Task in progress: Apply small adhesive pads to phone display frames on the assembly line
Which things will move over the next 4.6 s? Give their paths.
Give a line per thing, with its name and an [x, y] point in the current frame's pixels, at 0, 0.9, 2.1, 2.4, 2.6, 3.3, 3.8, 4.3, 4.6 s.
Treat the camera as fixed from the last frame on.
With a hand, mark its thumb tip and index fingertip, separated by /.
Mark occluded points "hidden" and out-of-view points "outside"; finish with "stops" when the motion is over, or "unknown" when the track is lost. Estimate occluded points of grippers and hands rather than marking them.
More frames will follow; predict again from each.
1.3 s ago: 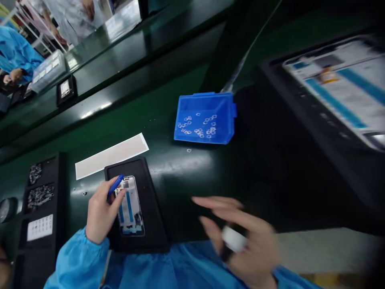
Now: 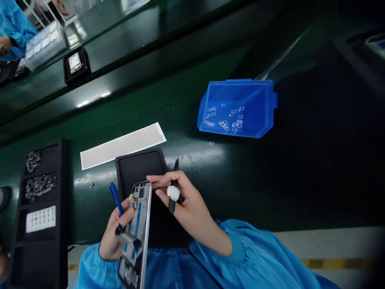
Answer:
blue pen-shaped tool: [117, 201] [126, 233] [128, 232] [111, 213] [110, 209] [112, 213] [113, 215] [122, 195] [162, 159]
black tweezers with white wrap: [174, 190] [164, 182] [164, 181] [163, 181] [163, 181] [164, 182] [163, 183] [203, 134] [187, 124]
phone display frame: [136, 234] [144, 220] [147, 226] [147, 231] [145, 233] [145, 229] [144, 225] [151, 204] [151, 204]
left hand: [136, 205]/[139, 196] [136, 214]/[130, 202] [137, 215]/[135, 201] [134, 207]/[130, 198] [133, 207]/[129, 197] [133, 207]/[128, 198] [135, 206]/[130, 197] [124, 194]/[118, 175] [150, 156]/[154, 146]
right hand: [158, 189]/[161, 185] [145, 189]/[156, 179] [147, 189]/[155, 178] [147, 184]/[152, 176] [146, 184]/[152, 176] [146, 184]/[153, 177] [146, 182]/[153, 178] [198, 128]/[184, 127] [168, 122]/[170, 125]

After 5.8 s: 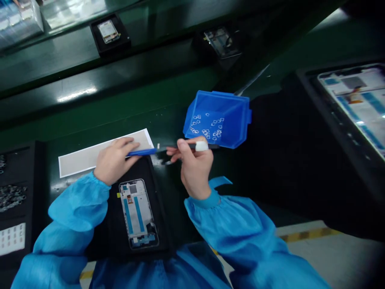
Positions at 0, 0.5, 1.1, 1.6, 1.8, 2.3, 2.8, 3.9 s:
blue pen-shaped tool: [140, 153] [126, 166] [131, 169] [133, 171] [136, 172] [137, 172] [135, 171] hidden
black tweezers with white wrap: [191, 147] [163, 183] [160, 180] [161, 179] [161, 179] [159, 183] [160, 185] [160, 174]
small adhesive pad: [158, 146] [137, 185] [137, 181] hidden hidden hidden hidden hidden
left hand: [139, 156]/[139, 147] [131, 172]/[131, 174] [132, 176]/[131, 178] stops
right hand: [174, 140]/[180, 147] [147, 179]/[153, 185] [145, 177]/[151, 183] [145, 176]/[151, 183] [145, 176]/[151, 182] [145, 180]/[151, 186] [146, 180]/[152, 186] [151, 169]/[138, 163]

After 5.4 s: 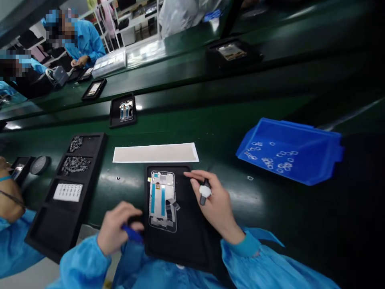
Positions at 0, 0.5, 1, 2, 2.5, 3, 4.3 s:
blue pen-shaped tool: [131, 233] [106, 182] [107, 187] [118, 184] [127, 184] [103, 199] [116, 199]
black tweezers with white wrap: [205, 193] [161, 190] [142, 191] [150, 190] [163, 190] [171, 189] [171, 193]
small black component: hidden [123, 181] [127, 188] [135, 189] [142, 193] [147, 191] [152, 187]
left hand: [140, 224]/[140, 214] [122, 181]/[122, 180] [127, 188]/[128, 189] [134, 186]/[133, 195] [142, 191]/[140, 197] [105, 192]/[127, 200] [130, 188]/[137, 197]
right hand: [192, 179]/[191, 173] [151, 187]/[144, 179] [128, 190]/[128, 180] [137, 192]/[134, 178] [144, 193]/[146, 180] [152, 191]/[156, 178] [154, 190]/[158, 179]

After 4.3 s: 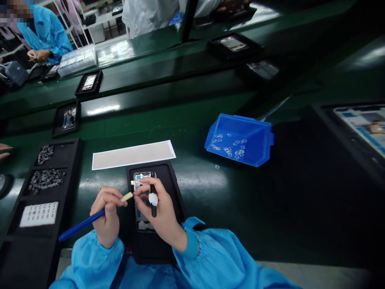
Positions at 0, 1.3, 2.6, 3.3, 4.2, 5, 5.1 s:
blue pen-shaped tool: [96, 217] [126, 179] [137, 180] [140, 186] [149, 198] [154, 197] [154, 196]
black tweezers with white wrap: [153, 197] [162, 182] [164, 183] [164, 182] [166, 182] stops
left hand: [110, 201]/[120, 208] [138, 180]/[133, 174] [147, 181]/[146, 175] [149, 183]/[150, 179] [140, 193]/[146, 184] [141, 193]/[150, 182] [141, 193]/[150, 182]
right hand: [137, 196]/[140, 183] [164, 182]/[151, 170] [162, 184]/[155, 172] [163, 183]/[154, 173] [160, 184]/[155, 175] stops

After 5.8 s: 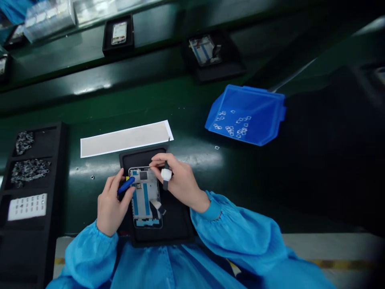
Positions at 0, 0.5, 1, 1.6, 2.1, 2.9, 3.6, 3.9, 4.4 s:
blue pen-shaped tool: [125, 186] [115, 188] [133, 192] [174, 155] [175, 149] [170, 150] [143, 143] [135, 157] [140, 158]
black tweezers with white wrap: [167, 170] [171, 158] [170, 164] [205, 134] [201, 132] [196, 127] [211, 151] [174, 162] [170, 163]
phone display frame: [146, 197] [148, 218] [151, 205] [150, 200] stops
small adhesive pad: hidden hidden hidden hidden hidden [170, 136] [173, 155] [148, 169] [147, 168]
left hand: [130, 186]/[124, 169] [137, 185]/[129, 168] [141, 186]/[125, 167] [160, 157]/[162, 150] [176, 152]/[169, 144] [172, 152]/[170, 140] [155, 148]/[155, 138] [141, 161]/[141, 163] [142, 163]/[141, 165]
right hand: [154, 166]/[151, 161] [152, 164]/[154, 151] [155, 163]/[154, 155] [181, 130]/[181, 132] unknown

